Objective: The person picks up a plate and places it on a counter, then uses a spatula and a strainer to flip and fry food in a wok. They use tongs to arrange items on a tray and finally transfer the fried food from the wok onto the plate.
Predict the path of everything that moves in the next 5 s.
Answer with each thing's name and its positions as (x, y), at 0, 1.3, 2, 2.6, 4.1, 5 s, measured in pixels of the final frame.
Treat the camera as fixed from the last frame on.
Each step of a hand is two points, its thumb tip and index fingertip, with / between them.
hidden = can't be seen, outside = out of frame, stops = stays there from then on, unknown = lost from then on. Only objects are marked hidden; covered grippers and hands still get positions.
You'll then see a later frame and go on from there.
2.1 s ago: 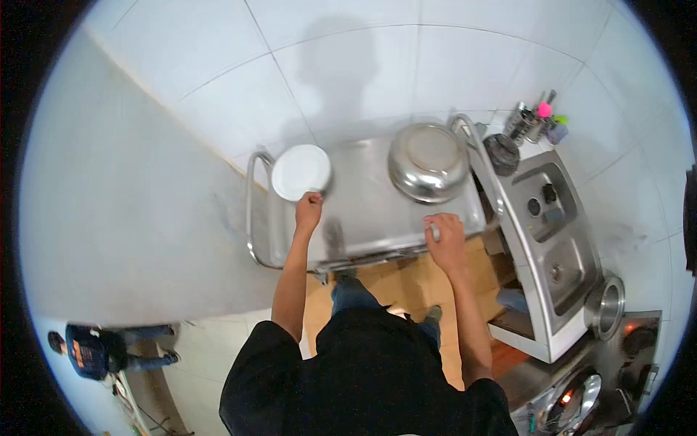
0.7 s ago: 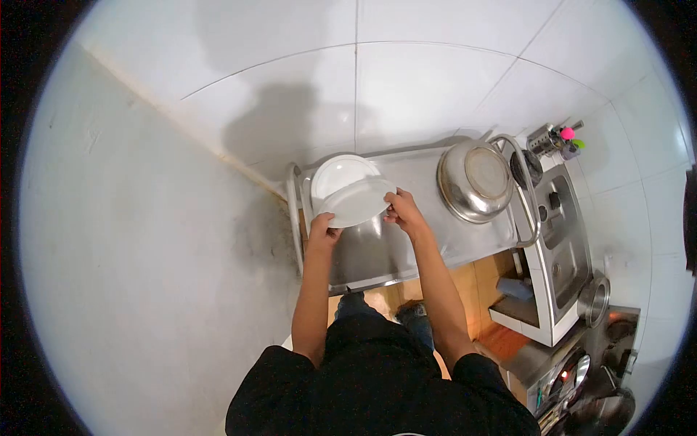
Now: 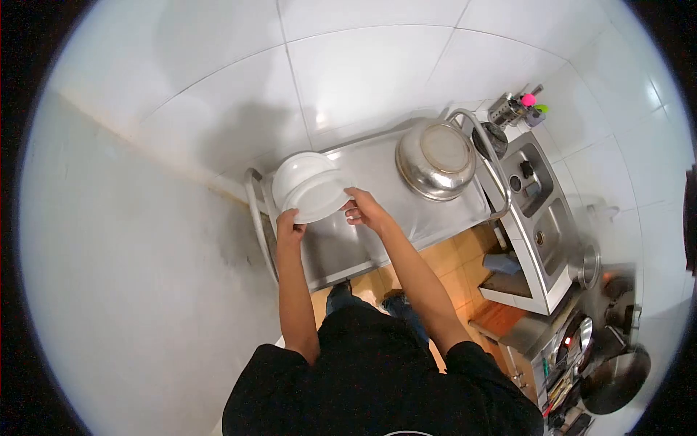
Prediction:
white round plate: (319, 197) (546, 294) (550, 291) (559, 295) stops
wire mesh strainer: hidden (572, 346) (572, 346) (572, 346) (586, 330) (590, 324)
left hand: (296, 205)/(295, 203) (545, 285)/(544, 277) (547, 282)/(545, 273) (559, 341)/(560, 336) (561, 371)/(558, 368) (563, 359)/(561, 355)
right hand: (345, 188)/(343, 196) (543, 313)/(544, 314) (553, 308)/(553, 309) (576, 376)/(585, 372) (555, 397)/(554, 396) (556, 393)/(552, 394)

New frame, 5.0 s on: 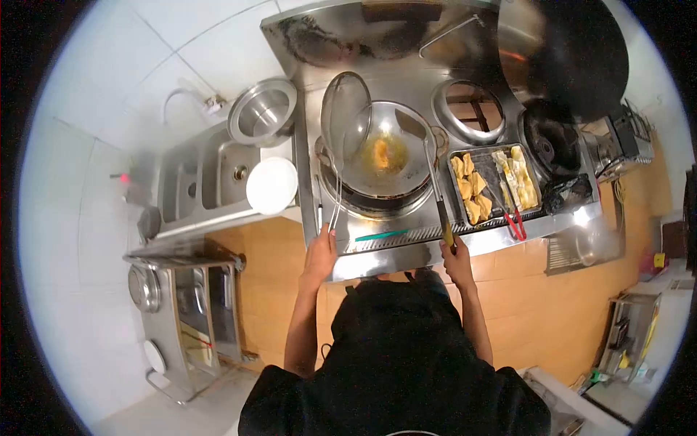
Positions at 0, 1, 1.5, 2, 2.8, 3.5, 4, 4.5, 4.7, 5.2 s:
wire mesh strainer: (345, 120) (348, 137) (353, 132) (339, 125) (350, 130) (347, 136) stops
metal spatula with wooden handle: (435, 183) (452, 126) (434, 129) (451, 115) (452, 125) (439, 123) (437, 126) (441, 129) (437, 117) (440, 120)
golden fried spring roll: (381, 154) (381, 154) (365, 150) (375, 160) stops
left hand: (334, 230)/(331, 228) (353, 236)/(347, 237) (355, 233)/(351, 234) (345, 230)/(341, 230) (357, 229)/(352, 230) (353, 233)/(349, 234) stops
right hand: (443, 239)/(444, 242) (484, 102)/(478, 110) (483, 114)/(462, 116) (500, 103)/(484, 101) (495, 115)/(482, 120) (482, 111)/(466, 111) (476, 112)/(459, 114) (482, 113)/(465, 114) (485, 104)/(467, 103) (484, 106)/(467, 107)

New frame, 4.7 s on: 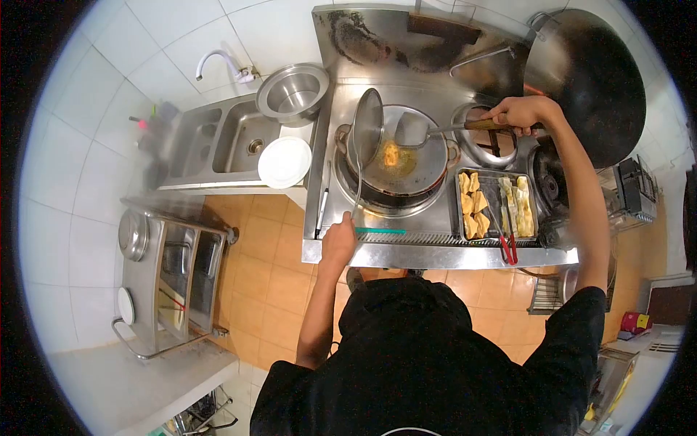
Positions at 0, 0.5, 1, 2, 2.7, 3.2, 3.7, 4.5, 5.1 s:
metal spatula with wooden handle: (455, 128) (457, 131) (454, 133) (455, 134) (467, 145) (462, 158) (455, 156) (471, 153) (451, 150)
right hand: (501, 121)/(485, 119) (499, 123)/(484, 122) (495, 126)/(482, 124) (495, 128)/(481, 126) (507, 152)/(494, 143) (498, 170)/(486, 160) (494, 172)/(484, 160) (506, 169)/(495, 156) (492, 144)/(476, 145)

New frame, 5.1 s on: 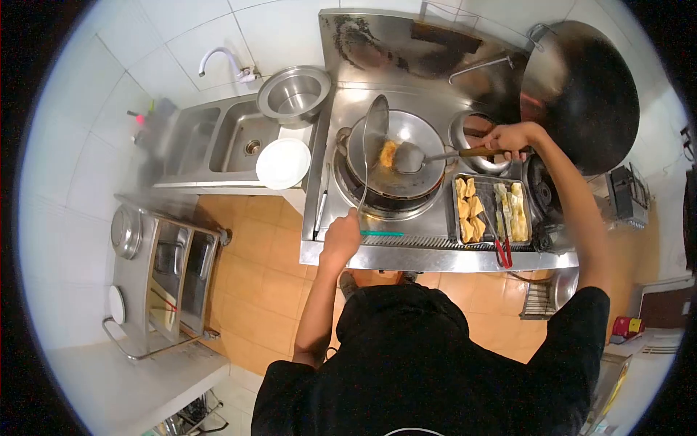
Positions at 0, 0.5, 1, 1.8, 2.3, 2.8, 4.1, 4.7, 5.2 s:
wire mesh strainer: (375, 134) (369, 140) (381, 141) (388, 139) (385, 141) (389, 138) (395, 128) (397, 127) (399, 132)
metal spatula with wooden handle: (451, 155) (454, 143) (467, 122) (454, 164) (456, 167) (440, 181) (403, 175) (398, 176) (395, 184)
golden fried spring roll: (388, 154) (387, 152) (408, 139) (409, 134) (402, 136) (404, 135) (397, 135) (397, 133) (392, 138)
left hand: (353, 218)/(351, 217) (353, 213)/(351, 213) (367, 223)/(372, 228) (377, 229)/(382, 235) (378, 230)/(382, 236) (382, 228)/(386, 234) (398, 212)/(410, 210) (406, 219)/(406, 211) (400, 232)/(397, 226)
right hand: (491, 149)/(475, 151) (499, 137)/(484, 135) (518, 141)/(502, 125) (468, 231)/(470, 210) (467, 234)/(471, 212) (452, 244)/(455, 222) (402, 256)/(417, 224) (402, 258)/(414, 227) (442, 257)/(440, 241)

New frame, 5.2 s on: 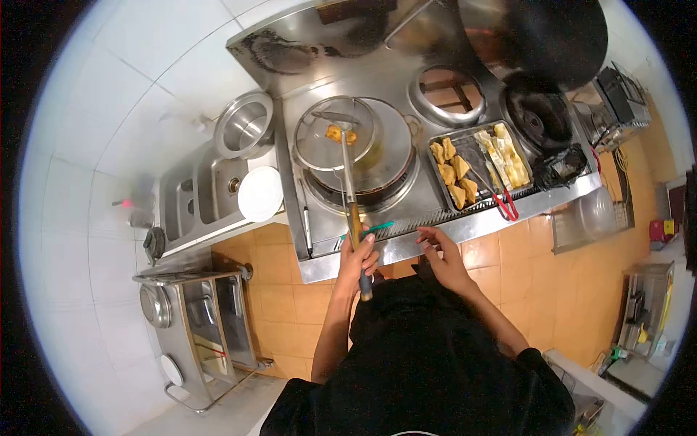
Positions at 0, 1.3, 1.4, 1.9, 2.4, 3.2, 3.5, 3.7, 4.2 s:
wire mesh strainer: (334, 134) (380, 122) (382, 124) (380, 131) (376, 131) (368, 131) (369, 127) stops
metal spatula with wooden handle: (351, 187) (379, 184) (383, 184) (383, 192) (379, 192) (372, 192) (371, 187) (371, 187) (386, 190)
golden fried spring roll: (341, 135) (387, 126) (390, 131) (389, 138) (383, 137) (373, 136) (375, 131) (378, 134) (381, 135)
left hand: (372, 235)/(368, 228) (407, 239)/(404, 232) (413, 238)/(407, 232) (414, 246)/(408, 240) unknown
right hand: (425, 244)/(419, 228) (506, 191)/(503, 185) (510, 194)/(509, 186) (505, 207)/(516, 191) (504, 205)/(512, 187) (504, 201)/(510, 196) (500, 200)/(507, 192) (499, 203)/(507, 192) (497, 147)/(496, 138)

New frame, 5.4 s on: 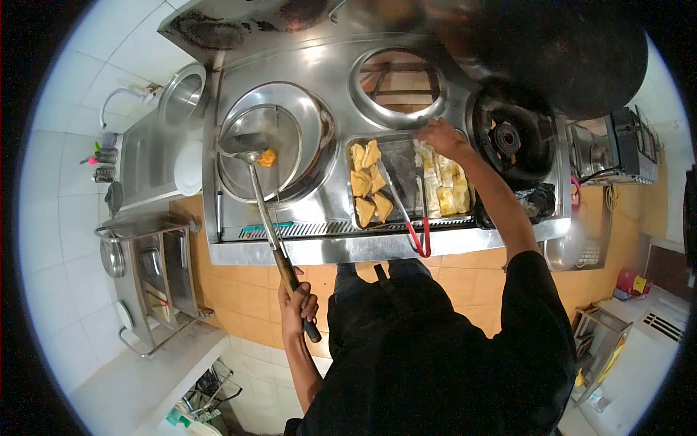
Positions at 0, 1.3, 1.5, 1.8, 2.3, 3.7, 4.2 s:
wire mesh strainer: (259, 154) (264, 152) (266, 151) (264, 149) (267, 146) (255, 143) (216, 150)
metal spatula with wooden handle: (268, 223) (273, 224) (274, 224) (273, 222) (273, 219) (260, 217) (225, 224)
golden fried spring roll: (266, 158) (272, 157) (273, 155) (271, 154) (274, 150) (263, 149) (223, 156)
pale uncooked spring roll: hidden hidden hidden hidden (441, 154) (448, 150) (319, 132)
left hand: (306, 282)/(301, 272) (308, 283)/(305, 273) (308, 283)/(304, 272) (306, 282)/(303, 271) (306, 280)/(301, 268) (291, 278)/(288, 266) (248, 286)/(246, 272)
right hand: (428, 140)/(422, 137) (436, 149)/(433, 144) (437, 148)/(433, 143) (444, 143)/(439, 137) (444, 142)/(444, 140) (470, 137)/(463, 131) (326, 108)/(325, 110)

